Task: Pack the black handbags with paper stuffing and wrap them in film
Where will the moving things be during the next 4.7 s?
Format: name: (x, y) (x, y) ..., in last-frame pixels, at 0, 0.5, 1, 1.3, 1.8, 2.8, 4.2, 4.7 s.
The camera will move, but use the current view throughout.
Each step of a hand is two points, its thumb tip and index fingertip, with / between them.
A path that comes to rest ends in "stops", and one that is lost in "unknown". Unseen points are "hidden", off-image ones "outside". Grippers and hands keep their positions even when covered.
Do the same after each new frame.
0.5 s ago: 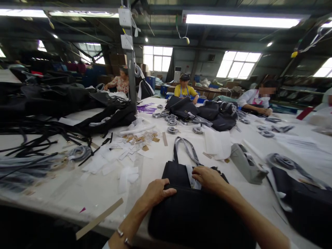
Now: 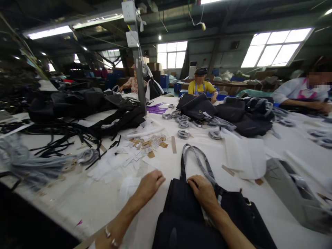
brown hang tag with string: hidden hidden hidden hidden (157, 182) (159, 191) (161, 187) (163, 193)
left hand: (163, 177)/(162, 182) (155, 146)/(153, 147) (151, 136)/(150, 138) (148, 132)/(145, 133) (159, 144)/(158, 146) (164, 180)/(165, 177) (165, 170)/(161, 174) (131, 171)/(131, 177)
right hand: (189, 180)/(188, 183) (189, 179)/(187, 182) (189, 179)/(187, 182) (189, 179)/(187, 182) (174, 166)/(173, 158) (166, 174)/(165, 171) (162, 176)/(165, 178) (176, 163)/(179, 170)

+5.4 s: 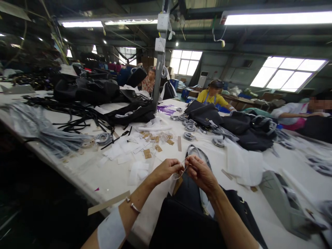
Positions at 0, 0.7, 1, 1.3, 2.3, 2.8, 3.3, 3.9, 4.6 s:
black handbag: (202, 218) (202, 218) (202, 218) (202, 218) (202, 218) (205, 208) (205, 205) (205, 199) (205, 199)
brown hang tag with string: (177, 185) (171, 182) (176, 181) (179, 180) (203, 197) (203, 193) (201, 189) (191, 170) (192, 163)
left hand: (183, 166)/(184, 171) (187, 163)/(184, 173) (186, 167)/(188, 172) (193, 167)/(194, 173) (182, 168)/(185, 170) (186, 168)/(190, 164) (185, 165)/(185, 167) (182, 157)/(181, 162) (189, 167)/(193, 166)
right hand: (192, 157)/(189, 161) (183, 167)/(180, 165) (192, 163)/(191, 172) (200, 162)/(198, 168) (189, 172)/(188, 169) (188, 170)/(186, 169) (192, 166)/(190, 165) (197, 164)/(190, 161) (191, 164)/(191, 160)

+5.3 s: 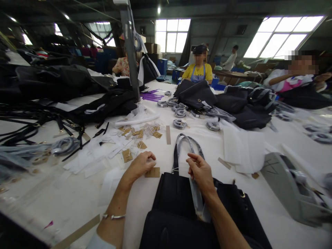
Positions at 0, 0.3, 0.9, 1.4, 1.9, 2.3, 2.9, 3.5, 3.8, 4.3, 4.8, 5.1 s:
black handbag: (200, 214) (198, 212) (197, 195) (198, 192) (194, 190) (199, 198) outside outside (210, 236) (209, 227) (205, 207) (199, 193)
brown hang tag with string: (153, 172) (154, 171) (159, 170) (162, 168) stops
left hand: (153, 163)/(154, 162) (176, 154)/(171, 145) (194, 145)/(195, 144) (181, 139)/(180, 141) (182, 136)/(180, 136) (180, 142)/(182, 139) (216, 150)/(209, 161) (215, 197)/(202, 204) (196, 203)/(191, 207) (194, 199)/(190, 205) (195, 186)/(193, 192) (186, 167)/(186, 173)
right hand: (189, 158)/(189, 156) (194, 162)/(195, 154) (200, 149)/(197, 146) (209, 147)/(206, 144) (191, 138)/(192, 139) (206, 145)/(205, 143) (220, 153)/(209, 141) (213, 185)/(206, 179) (207, 220)/(198, 195) (227, 167)/(225, 165) (228, 167)/(225, 166) (206, 142)/(207, 143)

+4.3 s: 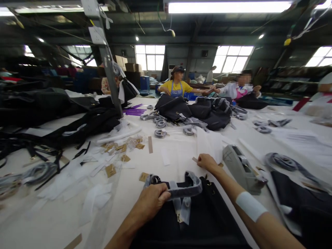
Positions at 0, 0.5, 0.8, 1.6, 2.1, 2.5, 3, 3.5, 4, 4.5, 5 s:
black handbag: (189, 220) (185, 203) (179, 192) (179, 190) (176, 204) (178, 192) (180, 199) stops
coiled strap wrapped in film: (160, 133) (160, 133) (160, 133) (166, 128) (163, 176) (173, 162) (175, 161) (173, 160) stops
short grey-white tape strip: (150, 145) (150, 145) (150, 145) (150, 145) (150, 145) (150, 145) (150, 145) (150, 142) (143, 144) (141, 181) (147, 199)
left hand: (169, 193)/(167, 199) (168, 181)/(167, 188) (163, 168)/(163, 174) (157, 167)/(157, 173) (157, 158)/(158, 166) (163, 153)/(168, 152) (144, 146)/(146, 146) (155, 146)/(151, 142) (143, 142)/(145, 145) (132, 193)/(144, 198) (134, 227)/(153, 218)
right hand: (200, 164)/(198, 162) (200, 164)/(199, 163) (182, 145)/(183, 147) (166, 126)/(166, 124) (163, 167)/(159, 167) (174, 156)/(170, 152) (175, 155)/(173, 154) (173, 154)/(173, 154) (174, 153)/(172, 148) (129, 201)/(133, 188) (134, 219)/(141, 203)

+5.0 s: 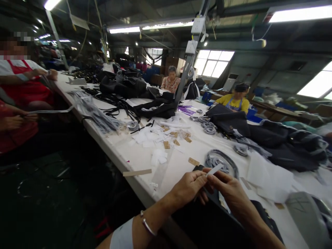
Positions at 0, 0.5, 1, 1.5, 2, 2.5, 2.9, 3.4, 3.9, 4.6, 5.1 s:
black handbag: (218, 214) (218, 214) (218, 214) (218, 214) (218, 214) (218, 214) (218, 214) (217, 204) (214, 203) (217, 204) (217, 201)
coiled strap wrapped in film: (220, 165) (220, 165) (220, 165) (220, 165) (220, 165) (220, 165) (220, 165) (220, 165) (221, 158) (222, 158) (220, 155)
short grey-white tape strip: (214, 170) (164, 205) (166, 203) (165, 207) hidden hidden hidden hidden hidden hidden hidden
long brown tape strip: (137, 173) (144, 172) (159, 170) (185, 177) (217, 173) (256, 186) (264, 173) (221, 160) (220, 161) (237, 148) (223, 156)
left hand: (210, 177)/(215, 185) (147, 172)/(148, 168) (159, 166)/(158, 169) (174, 193)/(171, 192) (163, 208)/(171, 197) (161, 151)/(162, 149) (217, 149)/(221, 146) (217, 151)/(220, 151) (217, 151)/(219, 153) (217, 153)/(219, 154) (216, 150)/(218, 150)
right hand: (207, 174)/(203, 172) (195, 168)/(193, 171) (176, 180)/(173, 176) (197, 166)/(196, 170) (239, 172)/(238, 172) (275, 188)/(272, 188) (267, 163)/(264, 168) (224, 161)/(223, 160) (223, 158)/(225, 158) (238, 144)/(239, 146) (225, 152)/(228, 155)

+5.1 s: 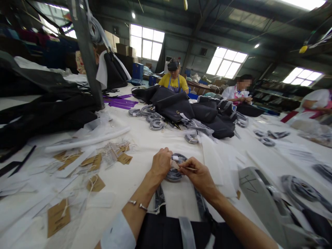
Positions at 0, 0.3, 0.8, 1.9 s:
coiled strap wrapped in film: (175, 169) (175, 169) (175, 171) (181, 184)
long brown tape strip: (179, 167) (185, 168) (178, 163) (180, 174)
right hand: (180, 168)/(184, 168) (181, 167)/(183, 167) (179, 161)/(178, 163) (180, 165)/(179, 166)

